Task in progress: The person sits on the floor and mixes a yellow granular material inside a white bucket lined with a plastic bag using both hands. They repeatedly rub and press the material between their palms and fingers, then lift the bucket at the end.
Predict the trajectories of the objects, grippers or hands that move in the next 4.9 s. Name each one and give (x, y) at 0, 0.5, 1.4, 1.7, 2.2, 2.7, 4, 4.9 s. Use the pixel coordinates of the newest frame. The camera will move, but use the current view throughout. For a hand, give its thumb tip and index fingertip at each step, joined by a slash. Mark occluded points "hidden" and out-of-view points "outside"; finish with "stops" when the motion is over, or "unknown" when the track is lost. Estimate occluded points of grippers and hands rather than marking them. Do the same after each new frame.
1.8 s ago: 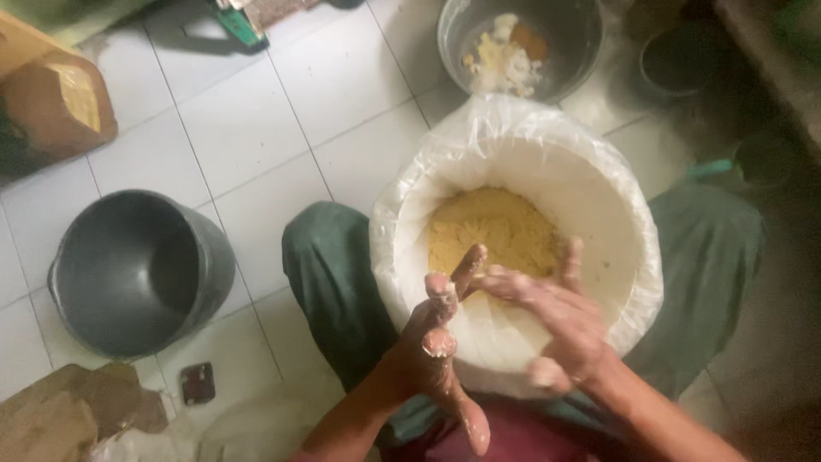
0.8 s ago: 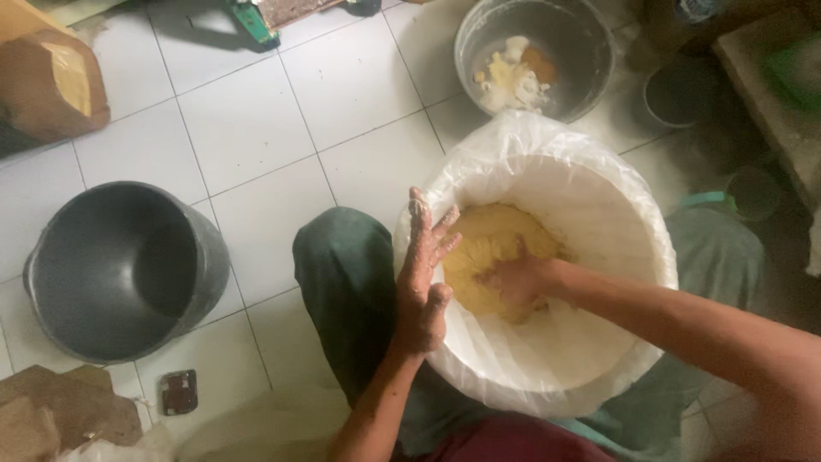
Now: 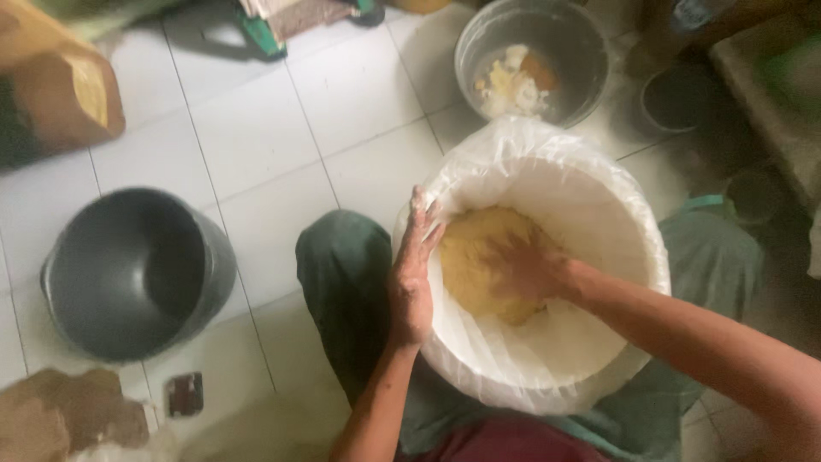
left hand: (405, 284)/(416, 204) (456, 233)/(422, 168) (469, 207)/(502, 135) (473, 214)/(447, 171) (454, 233)/(468, 190) (506, 245)/(471, 158) (546, 208)/(484, 133) (535, 271)/(558, 233)
right hand: (477, 287)/(467, 244) (653, 271)/(541, 190) (477, 217)/(508, 119) (673, 229)/(617, 112) (574, 206)/(543, 129) (622, 199)/(522, 154) (501, 240)/(547, 141) (441, 336)/(447, 241)

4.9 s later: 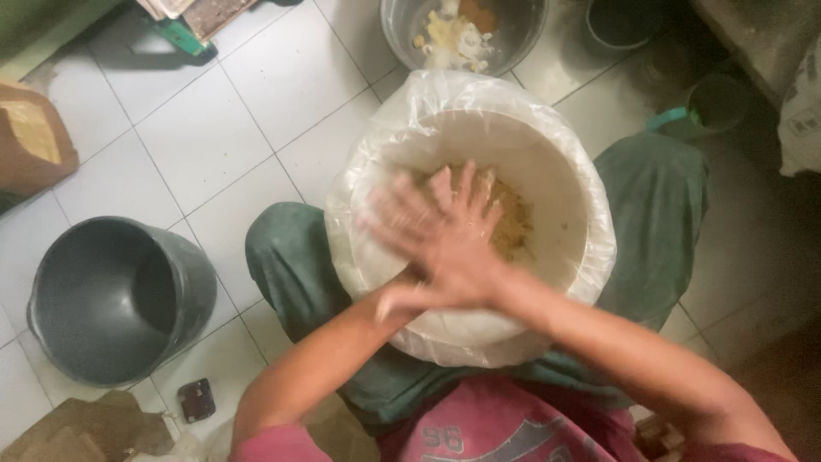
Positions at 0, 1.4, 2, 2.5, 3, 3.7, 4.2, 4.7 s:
left hand: (498, 227)/(514, 185) (452, 228)/(479, 201) (471, 224)/(473, 197) (453, 217)/(475, 192) (442, 223)/(458, 190) (392, 201)/(451, 173) (409, 243)/(436, 197) (498, 239)/(426, 183)
right hand: (380, 314)/(359, 222) (395, 310)/(376, 247) (419, 245)/(404, 186) (412, 268)/(412, 181) (417, 230)/(432, 166) (532, 144)/(458, 128) (420, 200)/(428, 127) (411, 230)/(418, 161)

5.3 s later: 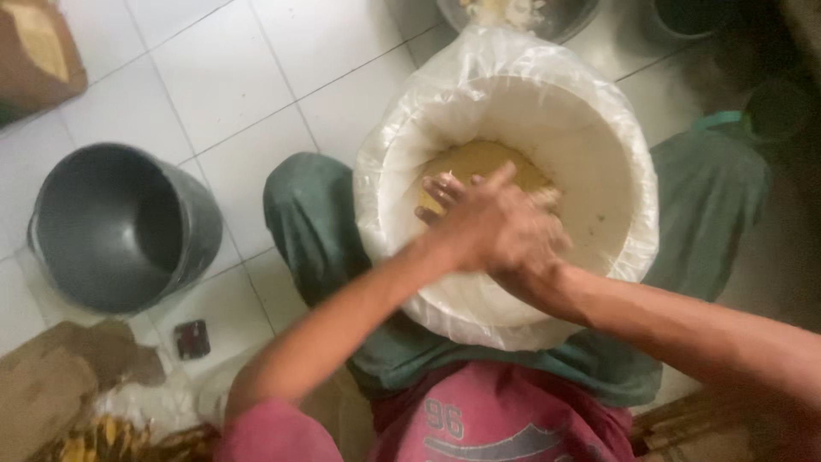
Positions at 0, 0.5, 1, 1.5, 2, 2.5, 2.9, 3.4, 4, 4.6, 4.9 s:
left hand: (561, 250)/(563, 238) (554, 244)/(556, 243) (580, 286)/(601, 228) (578, 250)/(583, 186) (606, 251)/(608, 167) (527, 175)/(504, 123) (425, 161)/(441, 149) (413, 168)/(438, 150) (403, 195)/(465, 156) (358, 207)/(428, 137) (344, 220)/(411, 140)
right hand: (442, 236)/(443, 171) (441, 243)/(438, 178) (447, 242)/(442, 178) (471, 232)/(470, 174) (490, 216)/(489, 168) (557, 176)/(512, 148) (636, 191)/(600, 110) (495, 210)/(480, 179) (472, 268)/(482, 174) (451, 304)/(468, 197) (449, 316)/(477, 193)

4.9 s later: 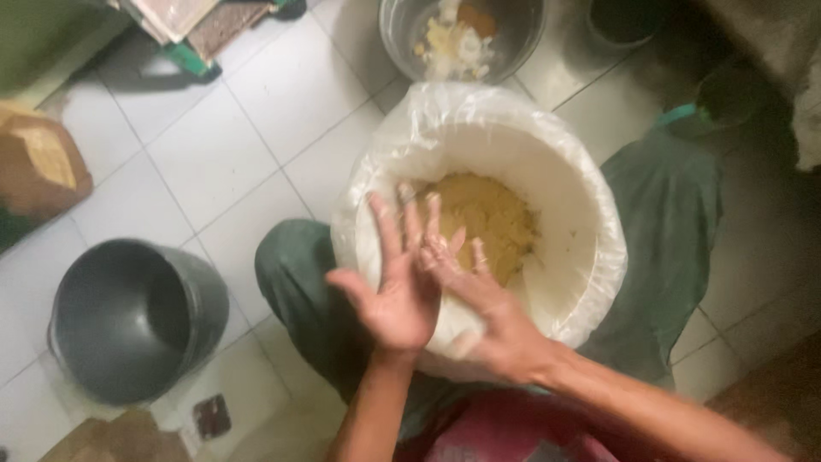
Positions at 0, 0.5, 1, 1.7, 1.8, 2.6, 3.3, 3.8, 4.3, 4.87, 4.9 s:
left hand: (324, 280)/(377, 194) (330, 241)/(378, 189) (345, 238)/(390, 188) (363, 254)/(392, 190) (340, 243)/(375, 189) (335, 265)/(356, 195) (311, 272)/(365, 189) (303, 276)/(347, 193) (293, 305)/(348, 202) (281, 308)/(329, 209) (279, 306)/(327, 210)
right hand: (435, 356)/(444, 232) (427, 311)/(431, 229) (427, 346)/(410, 254) (428, 337)/(430, 254) (476, 342)/(433, 303) (479, 287)/(442, 220) (450, 371)/(433, 253) (440, 418)/(436, 288) (447, 344)/(437, 248) (493, 311)/(462, 226) (498, 310)/(470, 223)

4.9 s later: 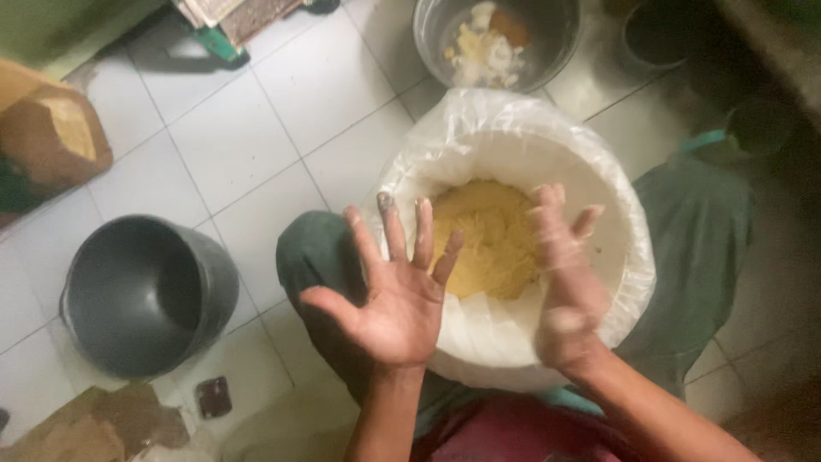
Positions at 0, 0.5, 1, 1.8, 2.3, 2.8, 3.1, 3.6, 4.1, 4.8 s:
left hand: (309, 297)/(359, 206) (317, 335)/(347, 218) (386, 413)/(339, 254) (316, 307)/(367, 195) (367, 342)/(371, 212) (378, 334)/(383, 206) (407, 337)/(407, 212) (435, 327)/(401, 204) (461, 347)/(410, 212) (322, 273)/(430, 229)
right hand: (531, 321)/(506, 232) (489, 338)/(467, 266) (473, 353)/(470, 247) (442, 396)/(430, 266) (451, 359)/(446, 236) (461, 344)/(466, 222) (468, 366)/(452, 256) (485, 349)/(465, 240) (482, 340)/(463, 249) (565, 396)/(464, 319)

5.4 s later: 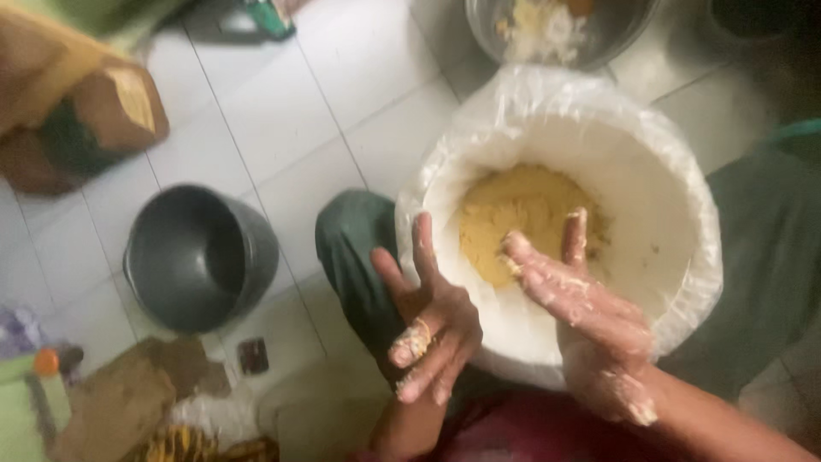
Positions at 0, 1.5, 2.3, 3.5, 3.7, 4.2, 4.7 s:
left hand: (376, 250)/(429, 215) (404, 255)/(501, 220) (431, 309)/(492, 221) (559, 341)/(526, 210) (543, 343)/(541, 218) (548, 350)/(539, 249) (501, 356)/(516, 290)
right hand: (591, 409)/(496, 308) (563, 361)/(510, 258) (569, 337)/(523, 242) (592, 375)/(529, 276) (630, 352)/(553, 265) (603, 340)/(561, 237) (551, 347)/(519, 250)

